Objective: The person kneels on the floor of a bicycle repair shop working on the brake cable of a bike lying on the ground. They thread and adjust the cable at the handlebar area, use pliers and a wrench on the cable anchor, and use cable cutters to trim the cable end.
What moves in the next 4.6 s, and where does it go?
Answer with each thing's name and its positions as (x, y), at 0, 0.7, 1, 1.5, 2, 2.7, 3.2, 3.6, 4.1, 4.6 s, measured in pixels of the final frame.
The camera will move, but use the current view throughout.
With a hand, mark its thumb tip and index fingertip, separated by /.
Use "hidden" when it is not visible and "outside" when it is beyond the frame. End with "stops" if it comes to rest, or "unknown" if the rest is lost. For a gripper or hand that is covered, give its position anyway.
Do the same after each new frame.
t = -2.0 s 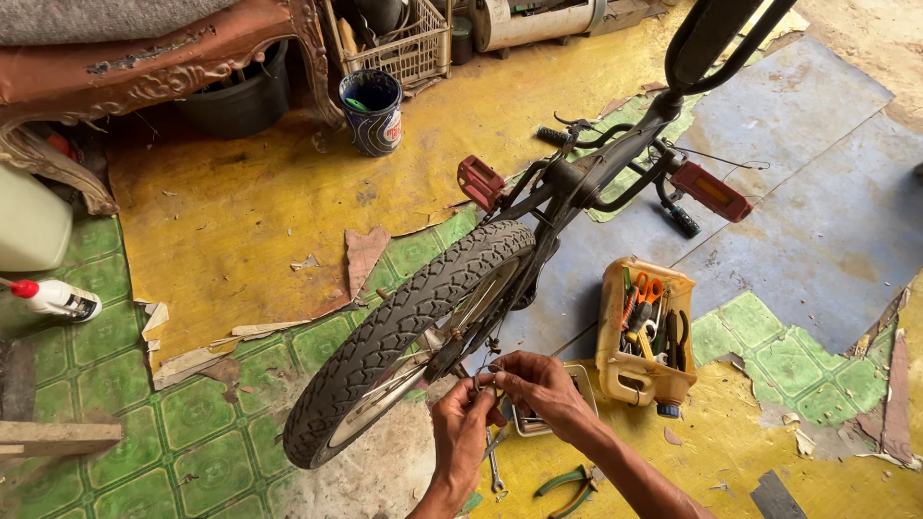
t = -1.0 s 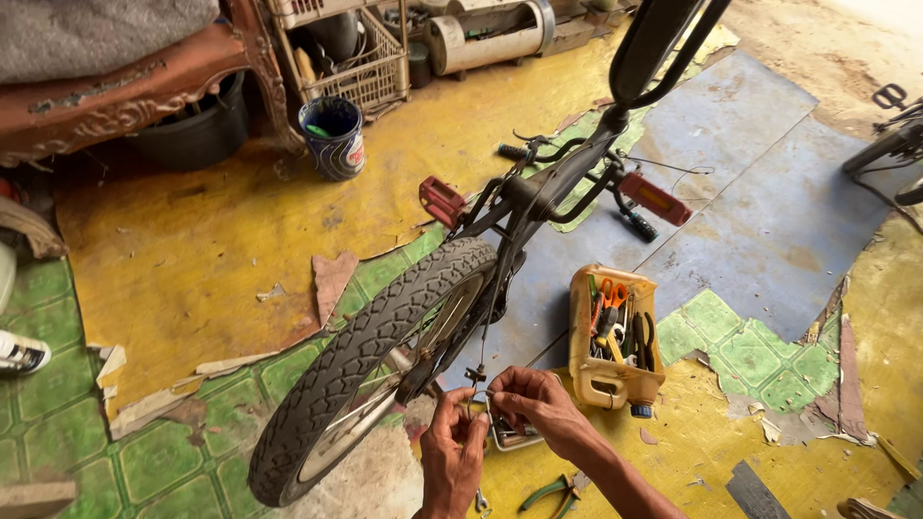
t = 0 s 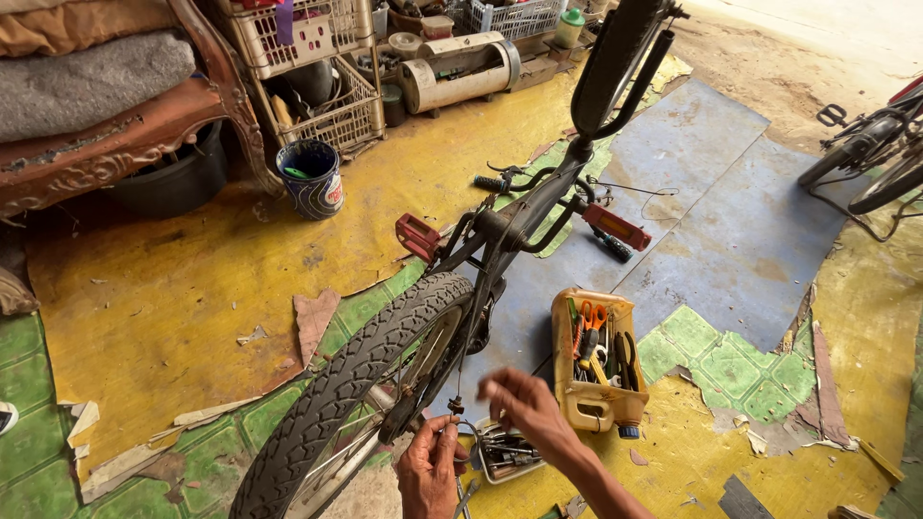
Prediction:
green-handled pliers: (567, 510) (567, 510) (567, 510) (567, 510) (567, 510) (567, 510) (567, 510) (567, 510) outside (561, 511)
left hand: (451, 426)/(459, 423) (453, 418)/(461, 423) (445, 421)/(452, 420) (450, 419)/(457, 420) (460, 428)/(468, 429) (457, 429)/(457, 418) (458, 430)/(466, 417) (444, 423)/(451, 413) (460, 409)/(465, 416) (445, 402)/(460, 412)
right hand: (487, 391)/(482, 395) (467, 349)/(463, 350) (460, 347)/(458, 347) (462, 341)/(461, 346) (472, 358)/(470, 357) (477, 430)/(472, 420) (474, 438)/(470, 432) (505, 443)/(502, 435) (546, 517)/(577, 514) outside/(566, 514)

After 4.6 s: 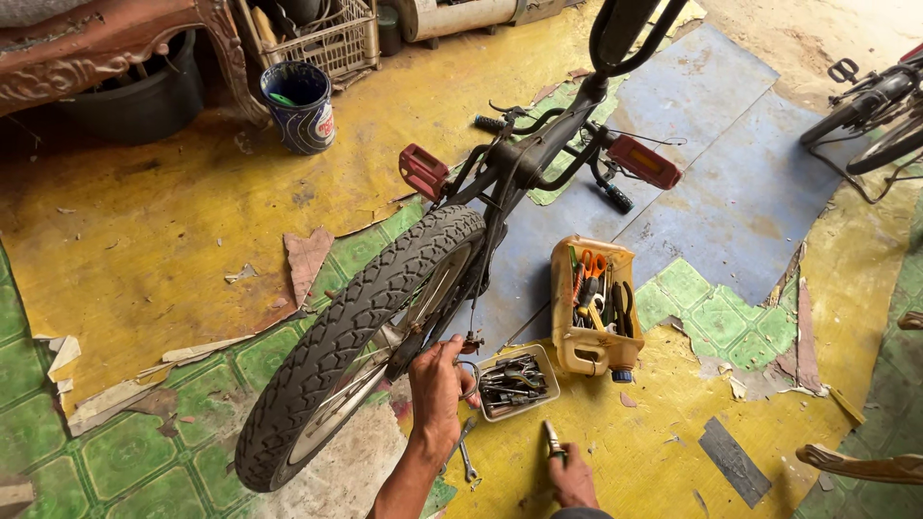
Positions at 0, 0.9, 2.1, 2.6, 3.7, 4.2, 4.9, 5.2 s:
green-handled pliers: (555, 447) (517, 294) (500, 366) (499, 368) (493, 376) stops
thin brake cable with anchor bolt: (470, 343) (473, 349) (469, 323) (469, 324) (465, 323) stops
left hand: (457, 339)/(472, 350) (463, 340)/(476, 360) (461, 358)/(461, 354) (454, 358)/(463, 356) (451, 346)/(459, 361) (447, 345)/(456, 356) (442, 346)/(453, 358) (445, 349)/(456, 368)
right hand: (554, 456)/(559, 450) (482, 322)/(494, 294) (499, 383)/(501, 359) (490, 387)/(497, 388) (478, 389)/(488, 383) (473, 393)/(485, 398) stops

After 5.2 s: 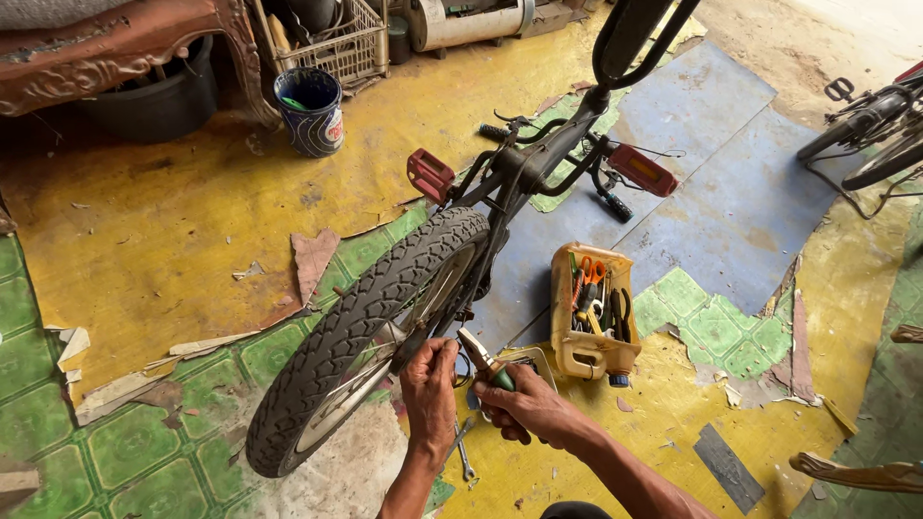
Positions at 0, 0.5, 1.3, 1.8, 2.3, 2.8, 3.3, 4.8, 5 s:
left hand: (449, 343)/(459, 362) (447, 344)/(454, 349) (451, 350)/(456, 342) (453, 352)/(465, 356) (442, 351)/(445, 353) (449, 349)/(451, 356) (451, 349)/(452, 356) (452, 340)/(457, 344) (452, 340)/(457, 346)
right hand: (475, 387)/(483, 398) (483, 379)/(494, 371) (482, 377)/(508, 395) (486, 380)/(490, 379) (474, 386)/(473, 388) (474, 386)/(482, 387) (486, 382)/(491, 375) (477, 381)/(486, 364) (476, 381)/(483, 372)

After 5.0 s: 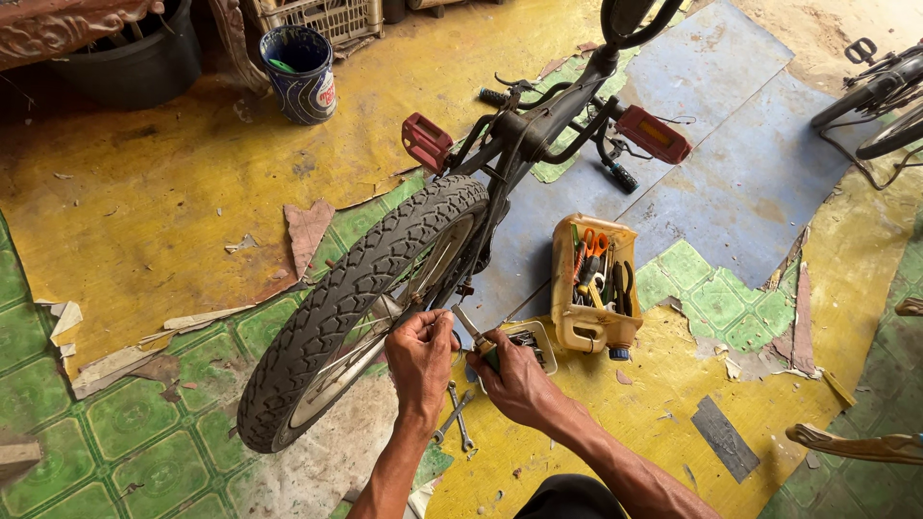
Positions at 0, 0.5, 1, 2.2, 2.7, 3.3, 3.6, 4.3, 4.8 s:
right hand: (473, 357)/(481, 347) (470, 359)/(490, 381) (481, 352)/(473, 371) (476, 353)/(475, 333) (479, 353)/(478, 331) (474, 363)/(474, 351) (479, 363)/(486, 356) (491, 354)/(487, 328) (477, 346)/(478, 315)

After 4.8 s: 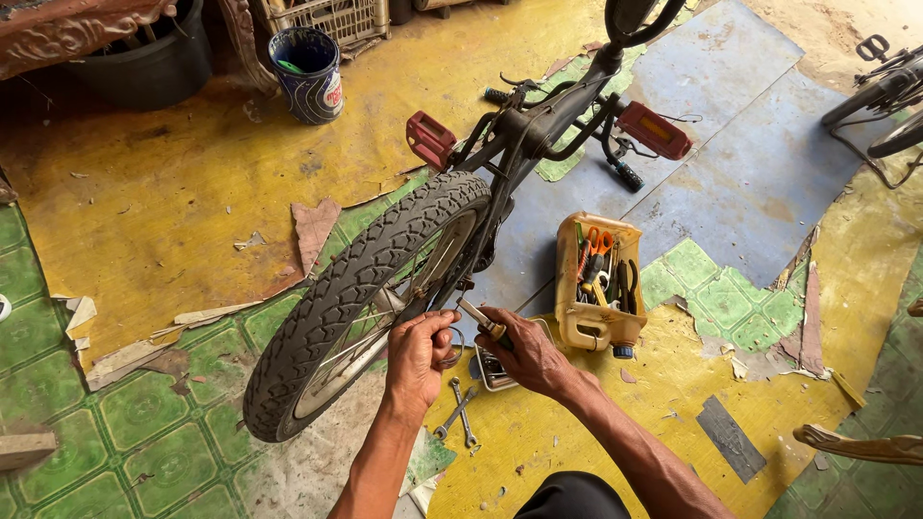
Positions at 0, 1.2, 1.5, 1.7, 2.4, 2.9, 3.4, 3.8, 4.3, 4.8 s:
green-handled pliers: (493, 329) (544, 408) (558, 406) stops
thin brake cable with anchor bolt: (464, 288) (470, 288) (474, 290) (479, 288) (459, 282) (456, 294) (454, 300) stops
left hand: (448, 317)/(454, 317) (466, 312)/(463, 311) (468, 314)/(470, 312) (476, 313)/(477, 314) (449, 308)/(455, 307) (453, 314)/(453, 305) (455, 330)/(444, 311) (459, 329)/(454, 321) (460, 319)/(461, 332) (466, 326)/(468, 341)
right hand: (478, 340)/(479, 309) (540, 420)/(553, 413) (523, 310)/(515, 294) (504, 263)/(485, 262) (479, 275)/(470, 280) (472, 302)/(467, 293) (481, 320)/(478, 322) (478, 334)/(480, 327) (476, 333)/(480, 331) (482, 331)/(489, 339)

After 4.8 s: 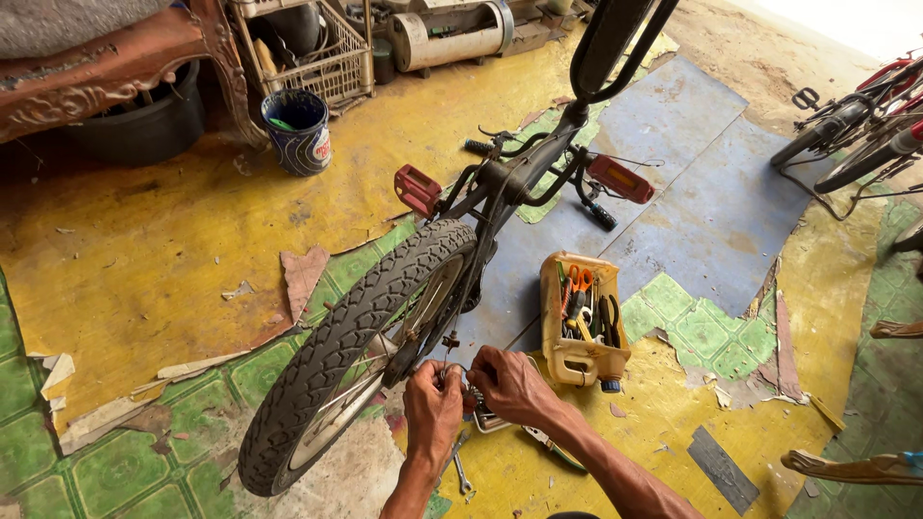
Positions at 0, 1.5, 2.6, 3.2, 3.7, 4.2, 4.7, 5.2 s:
left hand: (459, 366)/(461, 380) (457, 366)/(470, 373) (442, 388)/(443, 388) (452, 385)/(457, 380) (460, 374)/(460, 370) stops
right hand: (474, 370)/(482, 378) (458, 404)/(464, 414) (482, 378)/(474, 366) (473, 369)/(467, 361) (485, 359)/(485, 366) (484, 367)/(485, 378) stops

